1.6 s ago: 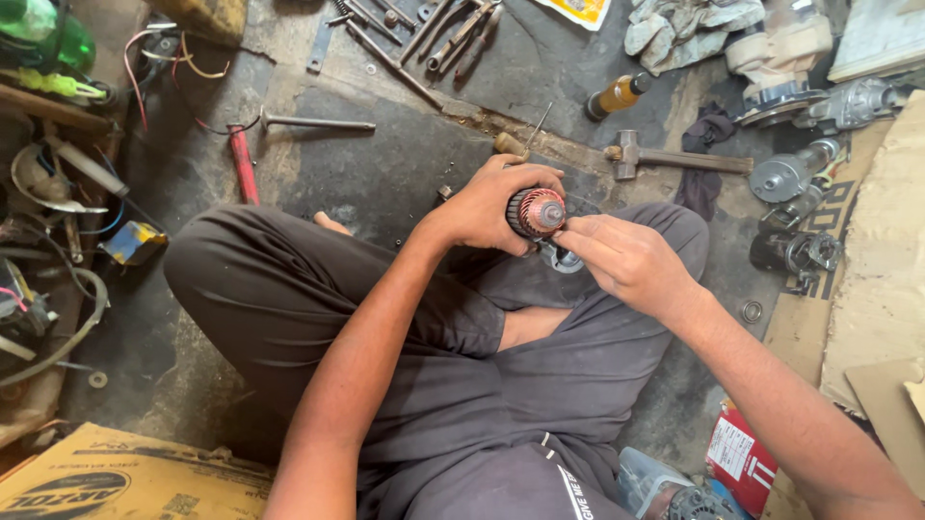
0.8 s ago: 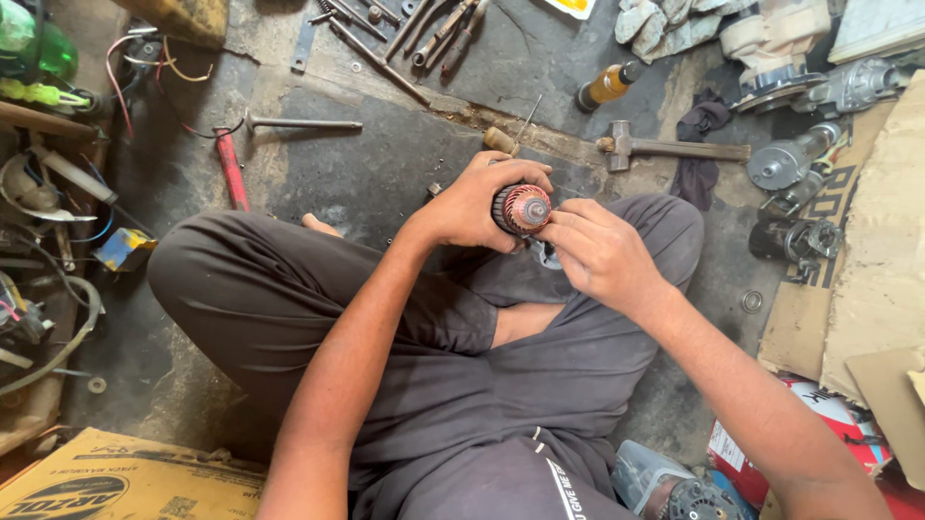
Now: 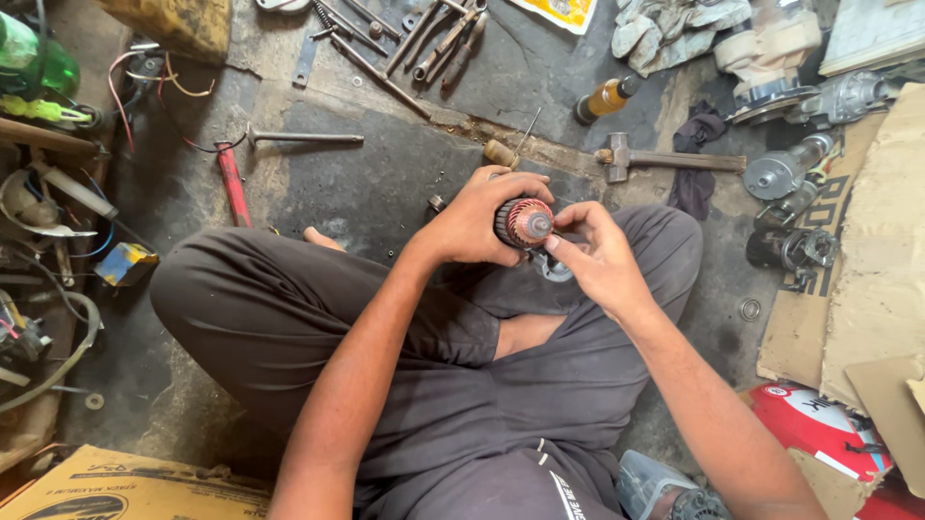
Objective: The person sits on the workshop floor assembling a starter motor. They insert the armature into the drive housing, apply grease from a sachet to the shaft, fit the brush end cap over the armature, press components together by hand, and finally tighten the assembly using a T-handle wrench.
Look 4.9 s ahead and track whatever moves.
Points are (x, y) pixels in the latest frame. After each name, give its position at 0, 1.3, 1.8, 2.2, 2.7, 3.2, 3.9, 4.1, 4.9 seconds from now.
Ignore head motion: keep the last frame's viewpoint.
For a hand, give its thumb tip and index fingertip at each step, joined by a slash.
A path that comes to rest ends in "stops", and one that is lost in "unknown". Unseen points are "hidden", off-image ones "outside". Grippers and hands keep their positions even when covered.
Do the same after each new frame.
copper-wound armature: (525, 222) (507, 219) (499, 213) (493, 210) (503, 214) (505, 218) (519, 222) stops
grey metal drive housing: (543, 260) (532, 251) (529, 238) (524, 235) (528, 238) (535, 243) (545, 245) stops
left hand: (516, 262)/(544, 200) (501, 258)/(528, 197) (499, 257)/(507, 170) (494, 249)/(500, 169) (503, 253)/(509, 173) (525, 255)/(519, 193) (535, 263)/(530, 205) stops
right hand: (546, 239)/(552, 216) (532, 241)/(538, 222) (634, 289)/(670, 284) (526, 242)/(521, 213) (538, 247)/(529, 218) (541, 243)/(532, 216) (547, 248)/(536, 218) stops

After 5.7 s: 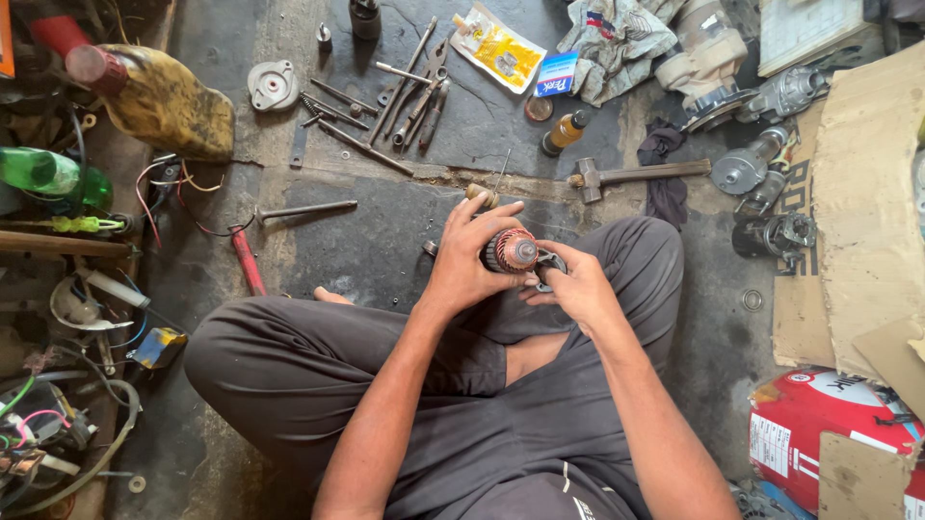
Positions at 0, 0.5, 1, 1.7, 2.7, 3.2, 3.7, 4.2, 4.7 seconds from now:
left hand: (529, 282)/(517, 230) (527, 281)/(518, 228) (520, 279)/(508, 224) (493, 265)/(499, 213) (512, 268)/(498, 210) (520, 272)/(510, 215) (527, 272)/(515, 218) (529, 272)/(515, 217) (420, 188)/(402, 155)
right hand: (546, 271)/(528, 244) (547, 271)/(530, 245) (540, 268)/(525, 243) (525, 253)/(514, 232) (537, 260)/(523, 237) (542, 262)/(530, 237) (544, 262)/(532, 237) (552, 258)/(541, 237) (661, 246)/(672, 256)

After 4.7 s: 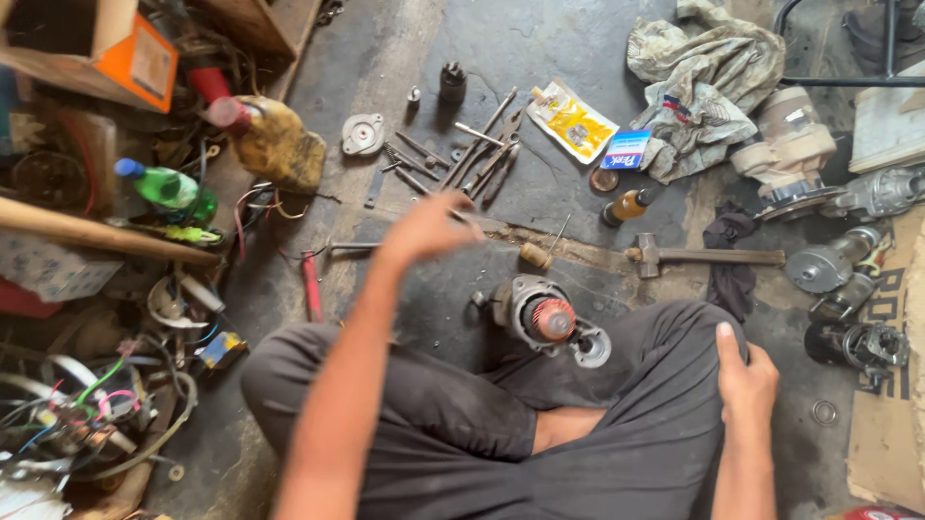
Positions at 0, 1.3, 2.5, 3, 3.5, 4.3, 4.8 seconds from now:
dark cloth rag: (728, 260) (728, 260) (806, 356) (640, 401) (639, 385) (629, 387) (613, 387)
small steel solenoid plunger: (413, 98) (646, 315) (621, 364) (640, 403) (629, 394) (613, 382) (595, 397)
left hand: (478, 236)/(466, 203) (582, 293)/(576, 304) (570, 344)/(570, 352) (618, 379)/(610, 386) (602, 376)/(599, 381) (605, 377)/(609, 350) (600, 415)/(599, 352)
right hand: (722, 331)/(735, 342) (635, 332)/(667, 314) (847, 331)/(831, 324) (648, 386)/(645, 381) (636, 395)/(635, 376) (626, 391)/(627, 372) (610, 399)/(612, 387)

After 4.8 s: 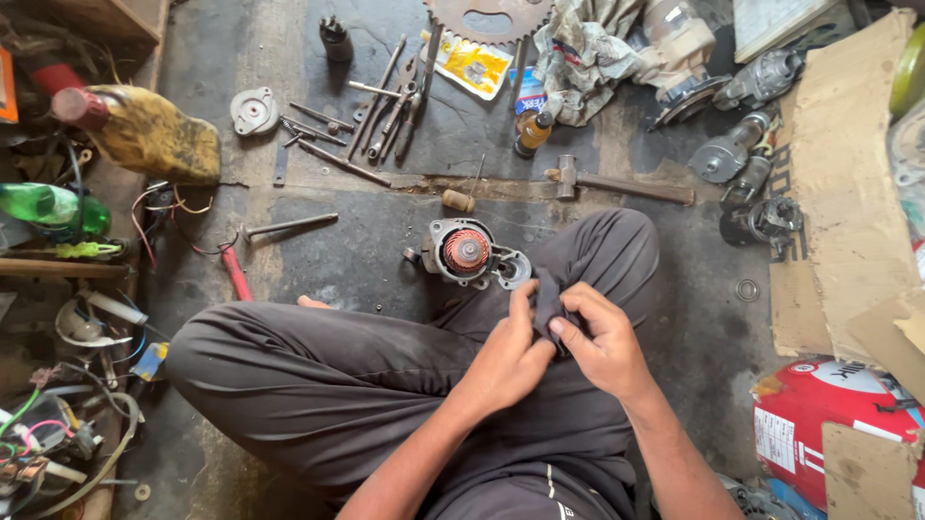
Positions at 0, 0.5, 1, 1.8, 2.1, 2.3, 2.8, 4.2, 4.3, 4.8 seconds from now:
dark cloth rag: (548, 306) (626, 281) (610, 265) stops
small steel solenoid plunger: (524, 316) (510, 332) (540, 287) (461, 254) (459, 256) (456, 256) (462, 276) (481, 294) (478, 296) (481, 284)
left hand: (548, 338)/(538, 281) (520, 318)/(539, 325) (525, 323)/(523, 303) (536, 307)/(541, 294) (540, 305)/(546, 292) (538, 301)/(545, 291) (539, 287)/(544, 291) (502, 289)/(509, 287) (498, 293)/(508, 287) (370, 197)/(362, 188)
right hand: (555, 321)/(555, 310) (671, 285)/(704, 258) (564, 304)/(570, 279) (554, 280)/(524, 253) (563, 283)/(523, 254) (557, 275)/(521, 251) (546, 286)/(522, 262) (525, 289)/(522, 266) (525, 289)/(522, 269) (523, 291)/(518, 274)

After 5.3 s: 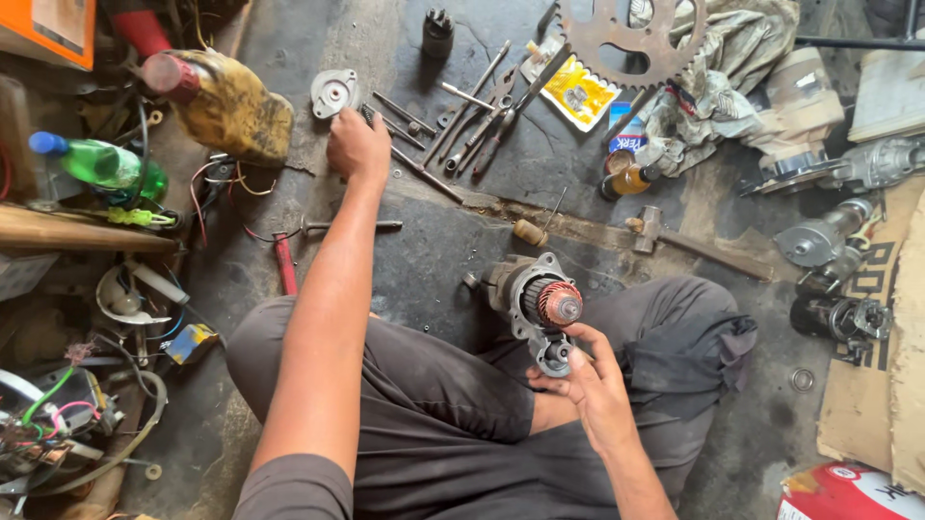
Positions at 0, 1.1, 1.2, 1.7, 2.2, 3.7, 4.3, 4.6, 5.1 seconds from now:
small steel solenoid plunger: (555, 354) (555, 354) (583, 343) (582, 344) (583, 340) hidden hidden (564, 335) (564, 335)
cylindrical solenoid body: (437, 36) (437, 36) (437, 36) (437, 36) (437, 36) (713, 301) (695, 378) (681, 372) (675, 382)
small coil spring: hidden (615, 393) (641, 375) (596, 371) (576, 356) hidden (715, 444) (735, 455) (696, 440)
left hand: (377, 110)/(360, 117) (594, 363)/(583, 337) (587, 351)/(568, 322) (585, 342)/(581, 316) (593, 347)/(586, 311) (595, 363)/(597, 344) (626, 382)/(617, 368) (628, 391)/(640, 366) (592, 378)/(605, 371)
right hand: (576, 351)/(564, 329) (616, 357)/(620, 334) (626, 344)/(631, 323) (600, 342)/(612, 332) (590, 298)/(601, 278) (766, 276)/(706, 237) (720, 349)/(672, 318) (703, 345)/(660, 318) (694, 350)/(649, 322)

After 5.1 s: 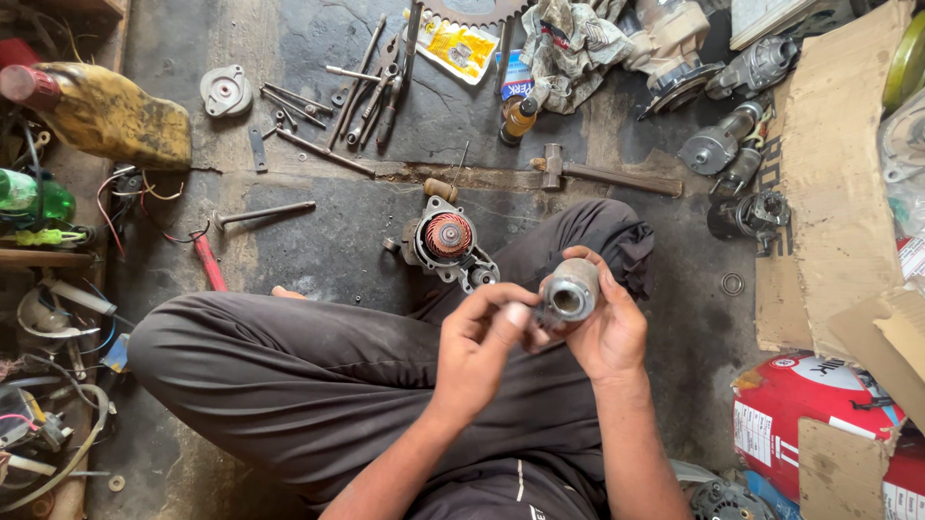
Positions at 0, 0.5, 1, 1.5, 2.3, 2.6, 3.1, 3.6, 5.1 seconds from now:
dark cloth rag: (623, 250) (594, 280) (607, 265) (579, 285) (540, 307) (545, 303) (550, 302) (627, 287) (670, 252)
cylindrical solenoid body: (572, 290) (522, 329) (550, 278) (567, 263) (551, 249) (551, 250) (552, 249) (542, 268) (477, 341)
left hand: (514, 311)/(528, 303) (510, 297)/(545, 323) (533, 247)/(555, 277) (557, 235)/(569, 261) (535, 225)/(553, 239) (541, 226)/(551, 237) (538, 220)/(551, 233) (530, 236)/(546, 256) (465, 313)/(500, 322)
right hand: (611, 269)/(570, 254) (631, 285)/(627, 273) (606, 288)/(617, 281) (591, 301)/(596, 281) (549, 303)/(559, 261) (559, 306)/(565, 262) (554, 286)/(557, 264) (682, 268)/(685, 260) (517, 347)/(516, 327)

